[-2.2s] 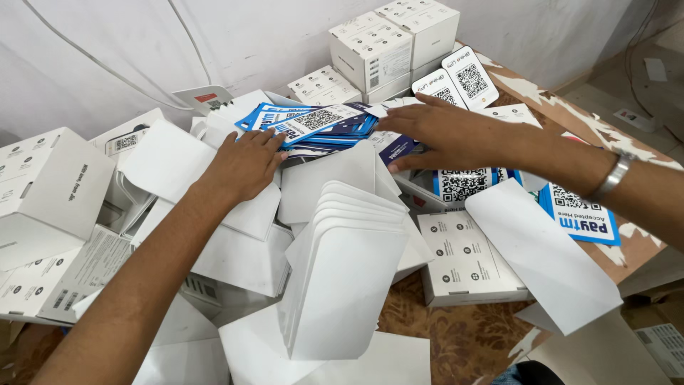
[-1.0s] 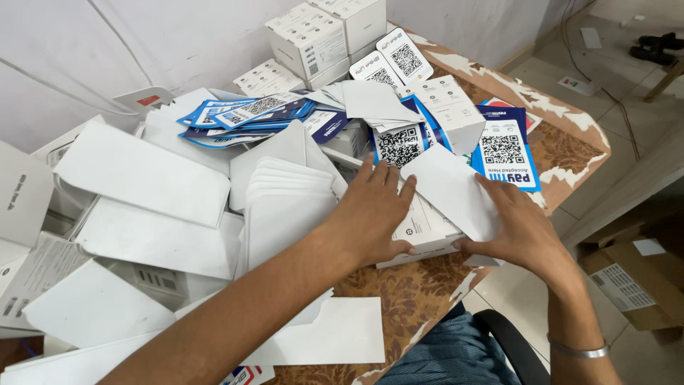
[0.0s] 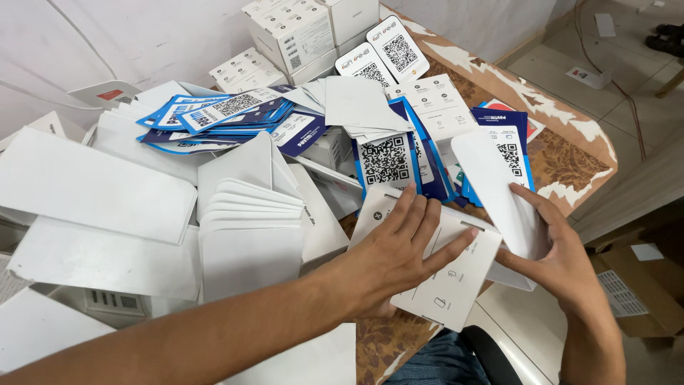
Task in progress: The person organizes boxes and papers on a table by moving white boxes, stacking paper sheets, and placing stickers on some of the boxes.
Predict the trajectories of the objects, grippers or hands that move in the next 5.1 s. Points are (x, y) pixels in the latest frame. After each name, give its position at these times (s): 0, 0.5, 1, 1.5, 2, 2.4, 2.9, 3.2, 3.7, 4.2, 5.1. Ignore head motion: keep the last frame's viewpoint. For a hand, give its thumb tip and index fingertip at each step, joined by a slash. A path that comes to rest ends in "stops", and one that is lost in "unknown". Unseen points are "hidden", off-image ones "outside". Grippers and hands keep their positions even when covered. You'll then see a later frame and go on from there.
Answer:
white printed box: (427, 257) (354, 182) (266, 112) (248, 119) (212, 109) (153, 95) (154, 75) (158, 31) (189, 44) (206, 54) (213, 49)
white L-shaped QR stand with logo: (500, 198) (457, 230) (401, 197) (394, 190) stops
left hand: (385, 315)/(473, 231) (355, 270)/(392, 111) (282, 205)/(293, 54) (260, 205)/(285, 92) (232, 134)/(252, 102) (191, 134)/(186, 101) (144, 166)/(96, 111) (137, 168)/(98, 151) stops
right hand: (495, 255)/(513, 190) (438, 247)/(445, 192) (392, 175)/(389, 163) (364, 210)/(376, 110) (307, 194)/(257, 116) (273, 165)/(181, 119) (261, 141)/(163, 77) (249, 92)/(160, 3) (206, 72)/outside (213, 83)/(242, 26) (227, 90)/(251, 38)

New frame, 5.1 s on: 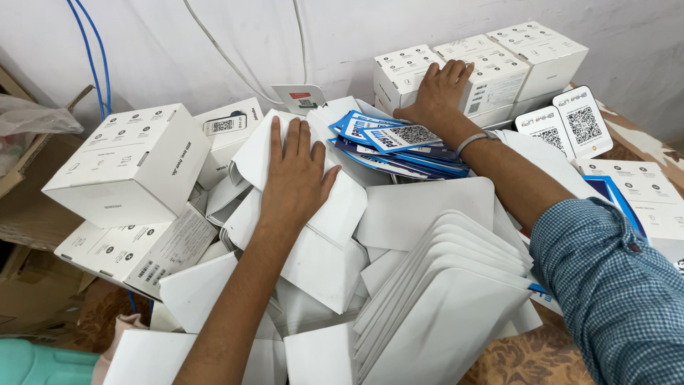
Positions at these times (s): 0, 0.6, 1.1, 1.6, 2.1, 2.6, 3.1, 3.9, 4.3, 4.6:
white printed box: (641, 198) (641, 198) (641, 198) (641, 198) (645, 196) (657, 206) (623, 213) (603, 100) (427, 80) (398, 75)
left hand: (338, 168)/(313, 146) (338, 166)/(313, 147) (338, 167)/(314, 145) (336, 168)/(314, 147) (416, 165)/(399, 135) (548, 236)/(538, 213) (560, 241)/(536, 244) (550, 181)/(476, 93) (410, 82)/(377, 85) (369, 77)/(353, 82)
right hand: (399, 116)/(441, 75) (401, 120)/(443, 80) (414, 127)/(443, 85) (584, 179)/(596, 149) (589, 216)/(584, 185) (608, 204)/(610, 183) (562, 174)/(611, 155) (552, 94)/outside (448, 142)/outside (396, 175)/(477, 30)

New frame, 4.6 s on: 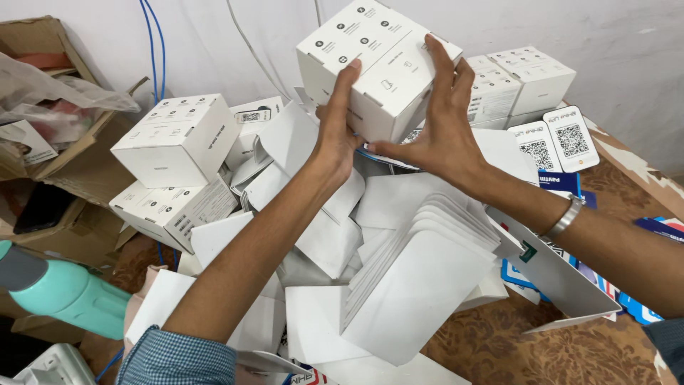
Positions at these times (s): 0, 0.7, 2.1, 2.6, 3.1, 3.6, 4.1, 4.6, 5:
white printed box: (376, 73) (412, 53) (389, 87) stops
stack of white folded stands: (419, 278) (419, 278) (419, 278) (419, 278) (405, 257) (311, 192) (293, 160) (294, 168) (283, 178)
left hand: (351, 71)/(347, 81) (332, 154)/(316, 130) (322, 175)/(321, 144) (372, 269)/(372, 219) (303, 249)/(293, 204) (216, 215)/(177, 172) (263, 198)/(186, 161) (288, 223)/(234, 157) (288, 247)/(183, 154)
right hand: (373, 153)/(432, 40) (401, 92)/(442, 31) (397, 209)/(399, 155) (407, 353)/(365, 285) (390, 332)/(337, 266) (316, 235)/(284, 175) (293, 203)/(298, 140) (289, 224)/(297, 135) (313, 254)/(302, 136)

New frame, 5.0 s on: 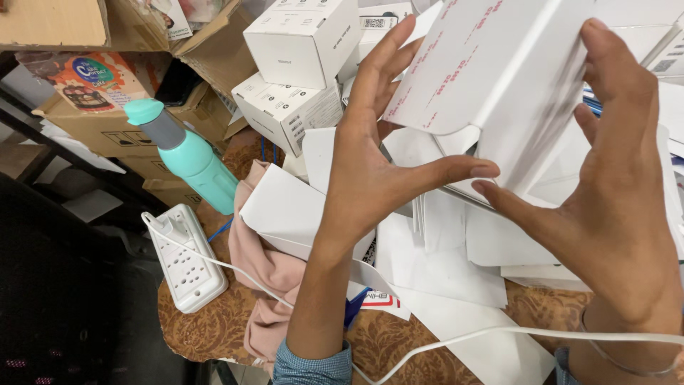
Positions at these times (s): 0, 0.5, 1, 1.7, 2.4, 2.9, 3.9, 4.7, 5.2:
stack of white folded stands: (492, 96) (467, 91) (334, 118) (339, 122) (339, 130) (380, 116) (373, 115) (401, 148) (449, 205)
white folded stand: hidden hidden hidden hidden (509, 94) (550, 63) hidden hidden hidden
white folded stand: hidden hidden hidden hidden hidden hidden (494, 203) (564, 144) (464, 193)
left hand: (487, 177)/(405, 37) (467, 202)/(408, 45) (394, 103)/(380, 72) (405, 122)/(379, 73) (399, 120)/(378, 71) (447, 126)/(404, 75) (373, 93)/(365, 60) (458, 148)/(433, 96) (493, 204)/(485, 130)
right hand: (483, 193)/(588, 38) (432, 193)/(467, 84) (450, 228)/(484, 217) (480, 314)/(515, 207) (469, 123)/(588, 53) (499, 97)/(588, 57) (427, 177)/(531, 90) (514, 139)/outside (484, 197)/(475, 90)

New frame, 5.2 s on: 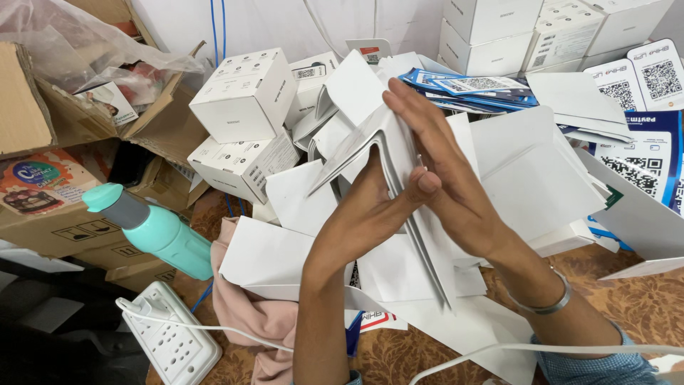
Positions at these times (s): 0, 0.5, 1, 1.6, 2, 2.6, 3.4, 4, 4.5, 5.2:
stack of white folded stands: (390, 182) (309, 158) (332, 157) (402, 180) (392, 188) (313, 159) (395, 187) (404, 193) (437, 189) (472, 198)
white folded stand: hidden (447, 195) (453, 186) (436, 165) (407, 188) hidden hidden hidden hidden hidden
white folded stand: hidden hidden hidden hidden hidden (430, 191) (463, 151) (420, 193) hidden hidden
left hand: (433, 182)/(415, 131) (354, 131)/(321, 123) (374, 141)/(349, 134) (425, 178)/(417, 140) (396, 153)/(394, 132) (359, 133)/(315, 126) (430, 169)/(416, 154) (422, 171)/(414, 146) (422, 140)/(436, 137) (462, 151)/(471, 151)
right hand: (422, 177)/(392, 102) (392, 189)/(450, 92) (405, 170)/(464, 68) (426, 184)/(446, 69) (410, 165)/(394, 112) (401, 216)/(411, 123) (446, 170)/(486, 49) (411, 221)/(400, 104) outside (665, 194)/outside

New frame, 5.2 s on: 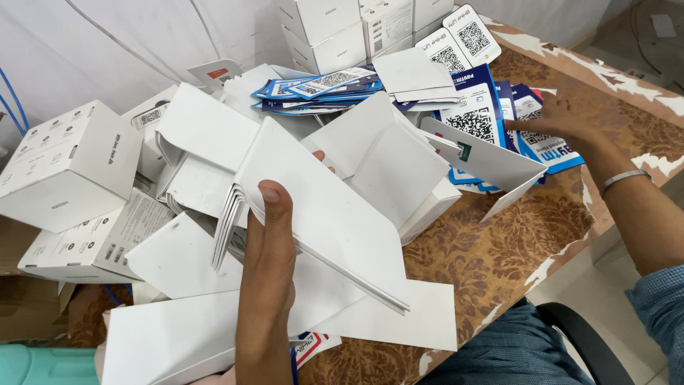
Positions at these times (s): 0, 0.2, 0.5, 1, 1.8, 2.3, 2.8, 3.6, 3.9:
stack of white folded stands: (318, 214) (323, 210) (330, 212) (300, 220) (158, 229) (236, 194) (541, 13) (536, 70) hidden
pile of blue Paytm QR cards: (545, 137) (528, 144) (517, 153) (493, 156) (493, 156) (493, 156) (493, 156) (493, 156) hidden
left hand: (268, 184)/(315, 162) (281, 183)/(321, 163) (293, 181)/(324, 162) (246, 192)/(292, 172) (85, 261)/(165, 185) (177, 225)/(212, 158) (283, 191)/(283, 137) (291, 203)/(249, 151) (255, 235)/(193, 180)
right hand: (508, 130)/(540, 95) (499, 133)/(517, 94) (497, 146)/(495, 103) (513, 72)/(511, 73) (267, 319)/(201, 185) (307, 268)/(267, 135) (514, 77)/outside (514, 104)/(552, 49) (410, 130)/(394, 84)

